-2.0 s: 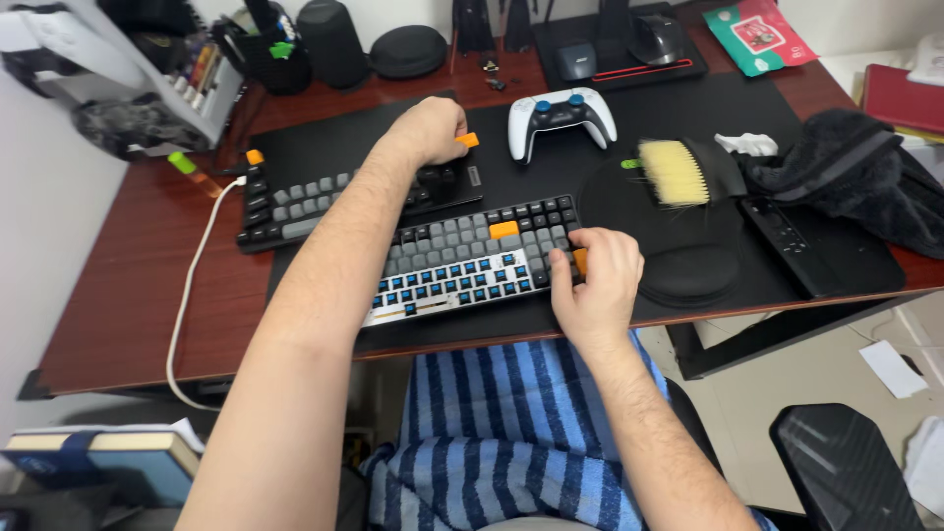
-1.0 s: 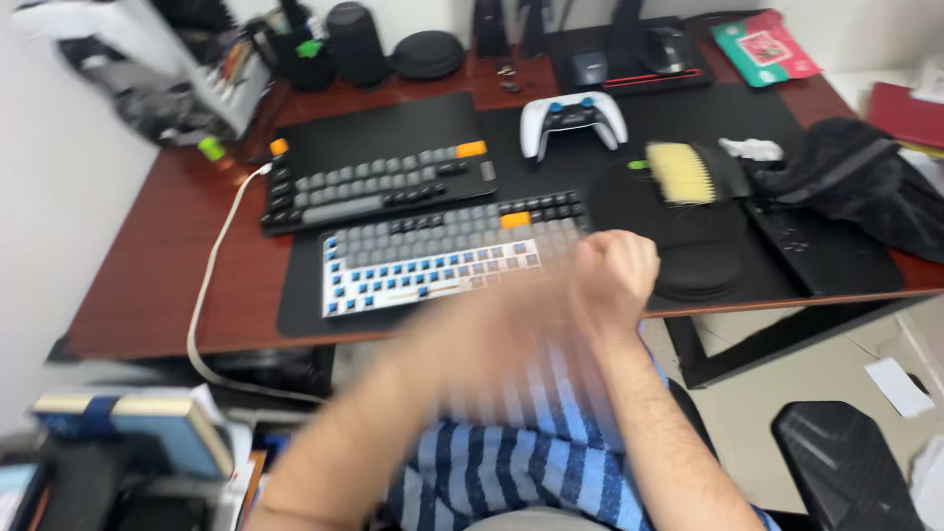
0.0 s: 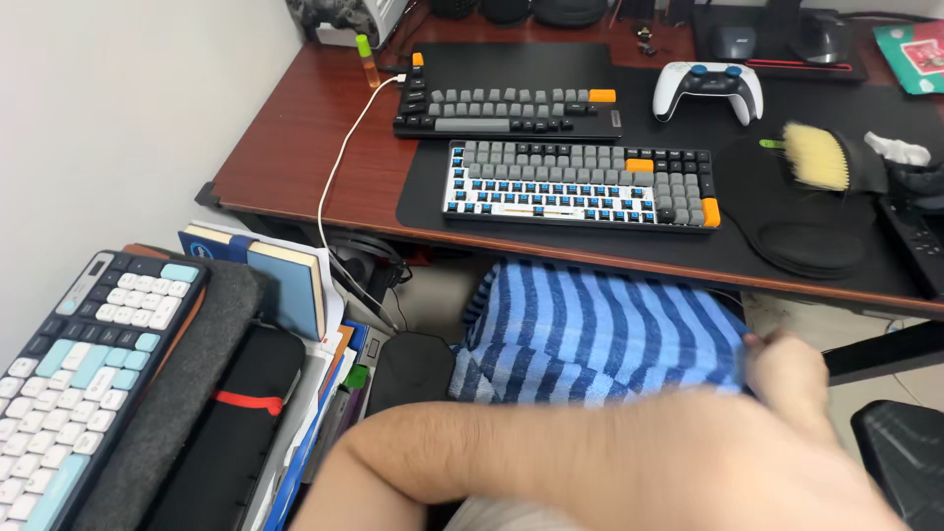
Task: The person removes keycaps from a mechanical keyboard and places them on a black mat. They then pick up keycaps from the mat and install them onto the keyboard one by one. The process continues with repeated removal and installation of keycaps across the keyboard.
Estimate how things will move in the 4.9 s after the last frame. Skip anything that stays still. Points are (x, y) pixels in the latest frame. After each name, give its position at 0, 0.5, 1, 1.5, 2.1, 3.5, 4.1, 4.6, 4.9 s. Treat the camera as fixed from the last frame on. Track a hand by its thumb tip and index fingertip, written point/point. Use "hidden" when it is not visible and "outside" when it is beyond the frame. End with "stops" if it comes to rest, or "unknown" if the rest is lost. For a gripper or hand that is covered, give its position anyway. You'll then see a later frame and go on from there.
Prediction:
small gray keycap: hidden hidden hidden hidden hidden hidden (445, 76) (454, 54) (454, 54)
left hand: outside (470, 186)/(468, 175) (470, 169)/(471, 155) (466, 177)/(471, 170) (462, 175)/(470, 164) (432, 79)/(429, 75) (437, 84)/(433, 75) (480, 161)/(482, 140) (484, 178)/(484, 165)
right hand: (751, 339)/(766, 350) (578, 253)/(585, 244) (482, 177)/(485, 169) (486, 175)/(489, 168) (487, 168)/(487, 163) (482, 191)/(491, 171) (487, 189)/(496, 170) (517, 178)/(521, 158) (505, 186)/(510, 159)

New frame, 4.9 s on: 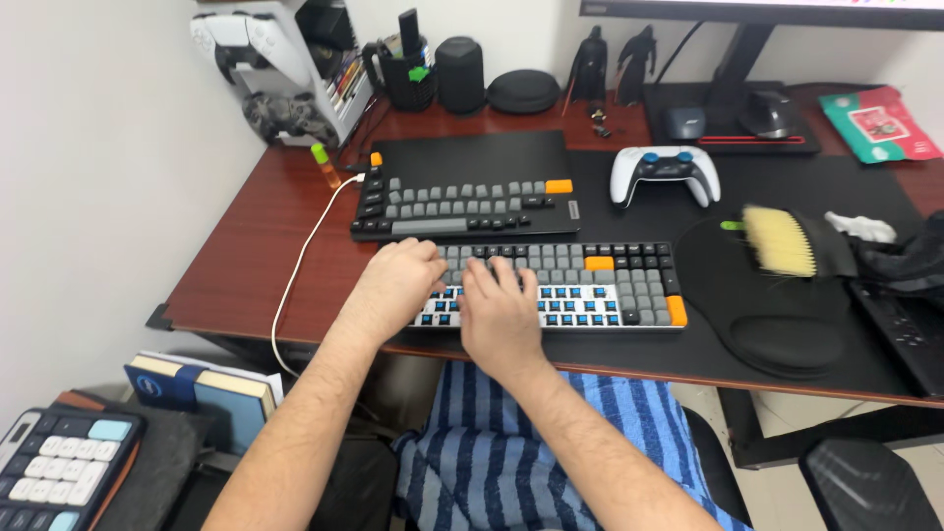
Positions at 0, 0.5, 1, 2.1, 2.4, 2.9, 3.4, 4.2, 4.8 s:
small gray keycap: hidden hidden hidden (448, 234) (391, 151) hidden hidden (405, 185) (405, 185)
left hand: (440, 290)/(440, 276) (432, 283)/(439, 277) (428, 284)/(438, 275) (443, 246)/(442, 231) (392, 158)/(387, 150) (406, 180)/(409, 169) (424, 164)/(424, 146) (458, 288)/(457, 272) (447, 291)/(453, 278)
right hand: (461, 302)/(465, 274) (459, 300)/(463, 272) (460, 302)/(464, 273) (470, 276)/(482, 262) (456, 305)/(467, 284) (458, 304)/(470, 282) (464, 304)/(475, 282) (483, 304)/(480, 279) (471, 307)/(468, 276)

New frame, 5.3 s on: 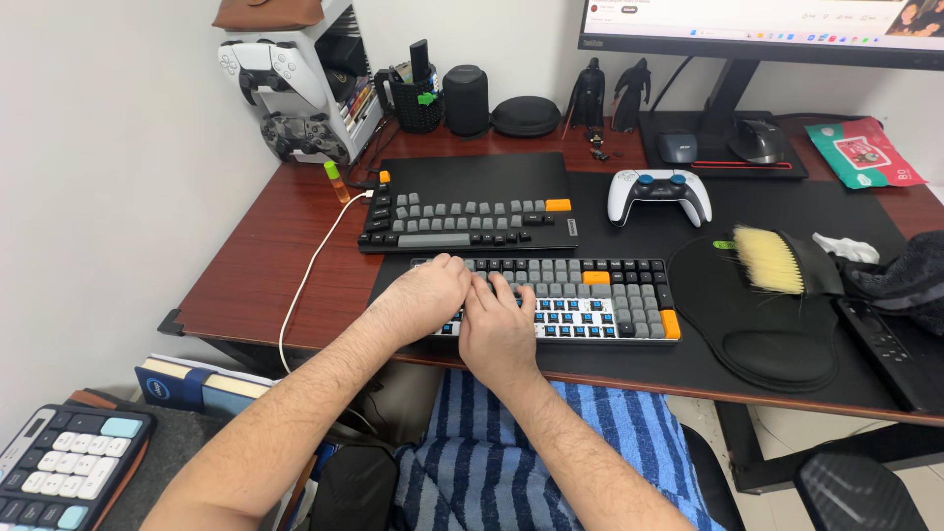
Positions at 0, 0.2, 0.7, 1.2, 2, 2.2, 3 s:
left hand: (449, 294)/(454, 283) (451, 294)/(456, 281) (453, 299)/(454, 282) (469, 284)/(467, 265) (476, 293)/(476, 270) stops
right hand: (470, 313)/(467, 281) (468, 311)/(468, 281) (470, 302)/(469, 280) (476, 267)/(465, 276) (487, 268)/(476, 285) (485, 271)/(479, 291) (480, 277)/(472, 290)

